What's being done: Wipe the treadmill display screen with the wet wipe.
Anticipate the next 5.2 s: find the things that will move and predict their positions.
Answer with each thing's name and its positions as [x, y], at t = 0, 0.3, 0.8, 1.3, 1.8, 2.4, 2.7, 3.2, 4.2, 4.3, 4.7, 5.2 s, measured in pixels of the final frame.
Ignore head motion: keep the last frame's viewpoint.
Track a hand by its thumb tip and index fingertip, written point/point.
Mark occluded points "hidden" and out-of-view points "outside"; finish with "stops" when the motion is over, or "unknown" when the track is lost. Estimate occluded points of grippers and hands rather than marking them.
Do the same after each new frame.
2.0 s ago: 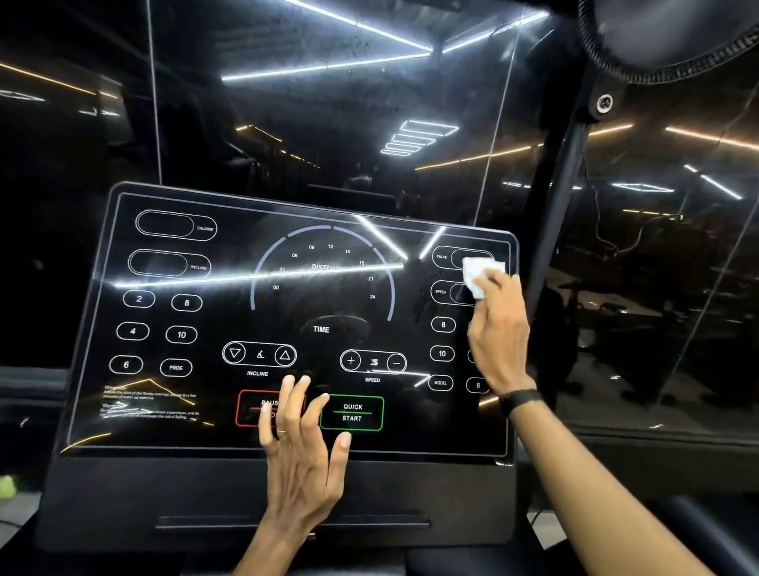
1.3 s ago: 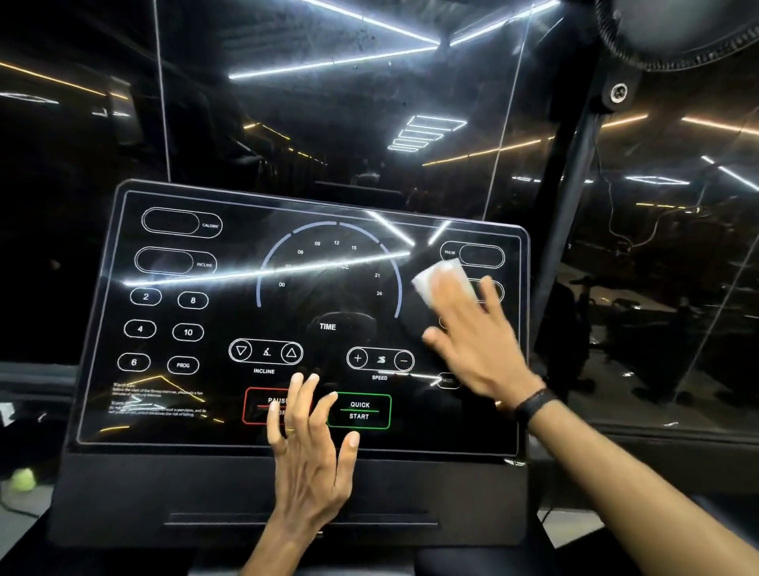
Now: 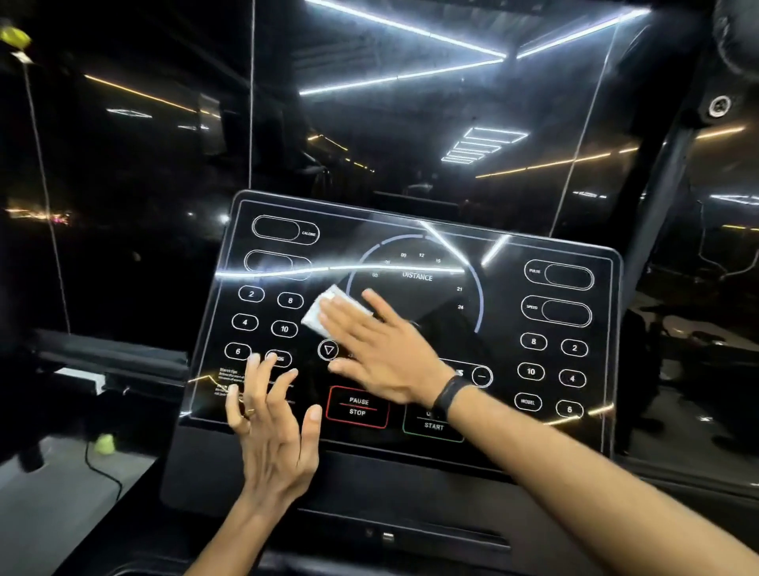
white wet wipe: [332, 312] [351, 267] [460, 326] [434, 315] [364, 236] [202, 339] [349, 362] [569, 460] outside outside hidden hidden
left hand: [308, 401]/[287, 369] [274, 395]/[254, 363] [328, 401]/[313, 364] [336, 441]/[322, 401] [222, 410]/[205, 372] [177, 381]/[155, 345] [213, 401]/[198, 361] [321, 452]/[316, 413] outside outside unknown
right hand: [345, 337]/[345, 297] [329, 313]/[347, 266] [430, 384]/[447, 345] [403, 352]/[429, 311] [311, 298]/[332, 254] [207, 393]/[204, 341] [325, 416]/[342, 360] [551, 490]/[569, 451] outside outside unknown

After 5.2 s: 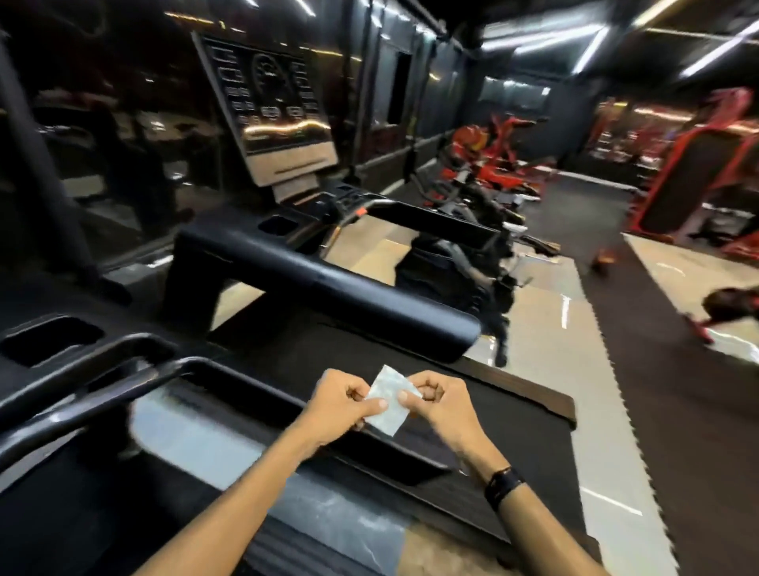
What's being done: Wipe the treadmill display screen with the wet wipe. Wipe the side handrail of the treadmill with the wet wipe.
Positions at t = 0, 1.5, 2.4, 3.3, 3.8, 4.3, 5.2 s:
white wet wipe: [390, 399] [481, 325] [459, 320] [474, 321] [467, 321] [474, 326] [467, 307]
left hand: [391, 409]/[372, 417] [475, 324]/[473, 326] [457, 322]/[454, 328] [451, 350]/[442, 362] [487, 354]/[464, 365] [488, 349]/[463, 362] [495, 329]/[475, 353]
right hand: [408, 400]/[408, 397] [488, 327]/[488, 325] [463, 315]/[450, 305] [492, 309]/[478, 330] [480, 306]/[462, 328] [487, 310]/[467, 340] [429, 310]/[404, 326]

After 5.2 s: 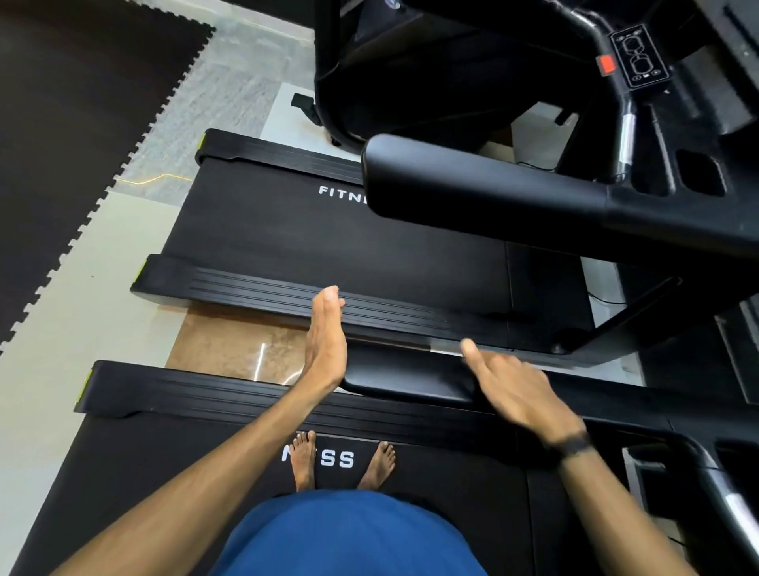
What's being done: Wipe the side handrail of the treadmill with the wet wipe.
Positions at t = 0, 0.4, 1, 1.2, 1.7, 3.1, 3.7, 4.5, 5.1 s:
white wet wipe: [381, 365] [396, 377] [439, 391] [553, 372] [603, 395] hidden [582, 375] [669, 420] [642, 383]
left hand: [329, 291]/[349, 289] [327, 292]/[340, 287] [353, 297]/[367, 288] [401, 305]/[403, 295] [450, 326]/[429, 310] [534, 327]/[503, 313] [582, 327]/[541, 319] [569, 323]/[541, 325] [582, 326]/[544, 325]
right hand: [451, 341]/[461, 358] [415, 401]/[401, 365] [449, 421]/[458, 387] [530, 361]/[527, 387] [600, 403]/[586, 396] [519, 349]/[520, 368] [592, 397]/[569, 374] [681, 456]/[653, 413] [642, 386]/[626, 395]

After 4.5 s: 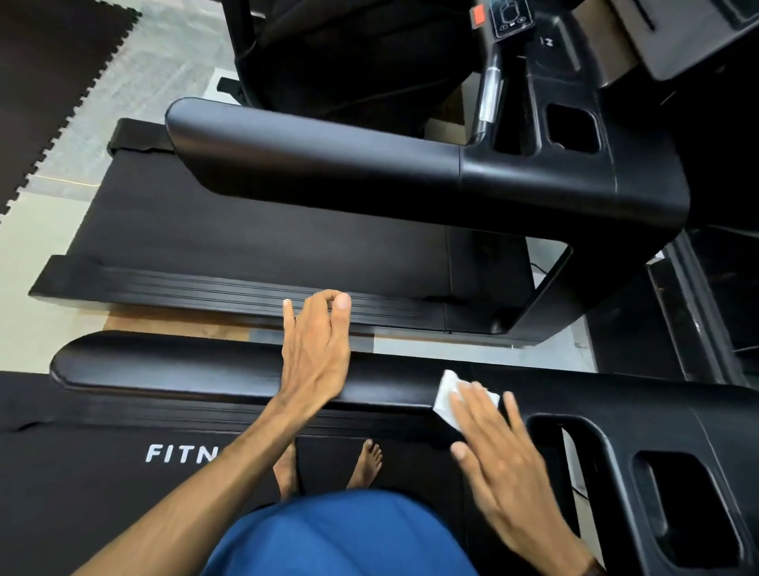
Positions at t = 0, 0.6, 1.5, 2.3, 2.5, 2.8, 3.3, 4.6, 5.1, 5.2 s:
white wet wipe: [459, 399] [455, 359] [257, 380] [283, 362] [139, 343] [85, 371] [343, 379] [532, 403] [565, 406] [606, 390]
left hand: [339, 296]/[344, 302] [347, 299]/[347, 301] [121, 283]/[158, 299] outside/[48, 342] outside/[40, 340] outside/[38, 342] [250, 293]/[247, 292] [424, 337]/[409, 337] [462, 321]/[442, 332] [462, 320]/[442, 333]
right hand: [457, 439]/[451, 392] [434, 363]/[455, 373] [248, 455]/[275, 388] [255, 401]/[280, 356] [81, 385]/[153, 337] [82, 431]/[111, 364] [356, 413]/[361, 373] [505, 427]/[541, 397] [568, 428]/[557, 385] [596, 395]/[594, 374]

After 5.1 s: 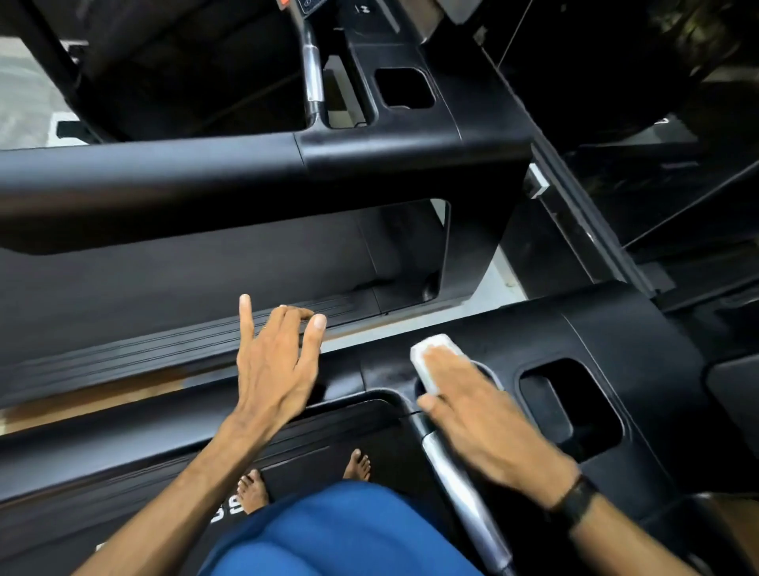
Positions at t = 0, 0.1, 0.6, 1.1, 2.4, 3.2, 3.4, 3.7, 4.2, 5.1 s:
white wet wipe: [434, 359] [474, 329] [424, 351] [337, 351] [361, 346] [468, 308] [479, 308] [499, 309] [532, 311] [490, 308]
left hand: [314, 312]/[311, 327] [315, 310]/[312, 327] [288, 286]/[287, 317] [301, 286]/[295, 322] [358, 296]/[353, 307] [362, 292]/[356, 306] [359, 278]/[351, 301] [357, 283]/[353, 303] [409, 322]/[398, 317] [434, 349]/[424, 326]
right hand: [431, 381]/[430, 340] [461, 338]/[467, 317] [416, 360]/[417, 334] [318, 365]/[341, 353] [350, 382]/[371, 351] [431, 298]/[456, 326] [329, 331]/[353, 354] [452, 286]/[467, 314] [486, 331]/[516, 312] [483, 298]/[489, 311]

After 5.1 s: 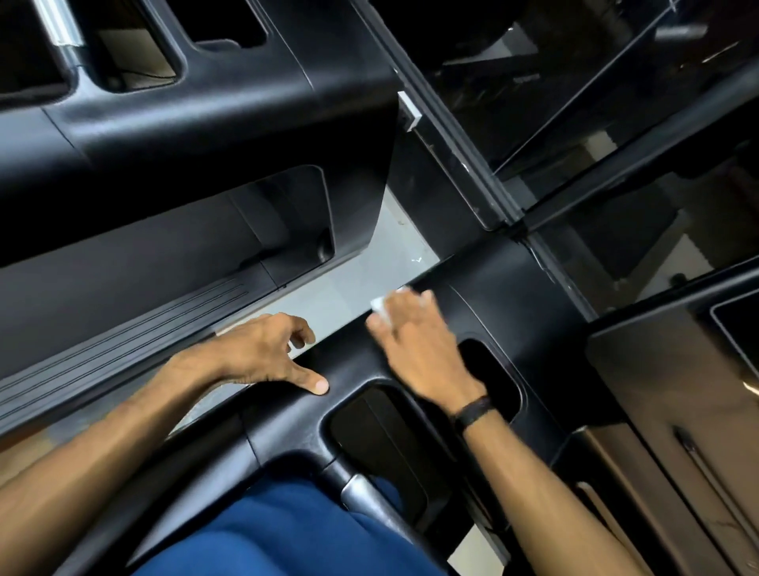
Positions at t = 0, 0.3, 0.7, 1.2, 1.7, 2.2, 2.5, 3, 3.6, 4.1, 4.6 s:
white wet wipe: [384, 309] [443, 285] [434, 290] [422, 298] [456, 312] [453, 279] [488, 247] [468, 274] [439, 312] [517, 287] [553, 342]
left hand: [330, 390]/[317, 342] [312, 313]/[300, 303] [310, 284]/[305, 298] [299, 279]/[300, 300] [359, 333]/[346, 323] [372, 355]/[359, 325] [371, 360]/[361, 323] [366, 358]/[357, 322] [366, 358]/[357, 322] [370, 353]/[388, 306] [369, 354]/[381, 312]
right hand: [374, 310]/[384, 304] [441, 294]/[430, 290] [345, 290]/[370, 313] [411, 329]/[420, 287] [444, 338]/[467, 293] [436, 299]/[448, 267] [443, 255]/[455, 268] [374, 275]/[396, 293] [426, 357]/[442, 305] [500, 302]/[529, 285] [508, 338]/[566, 344]

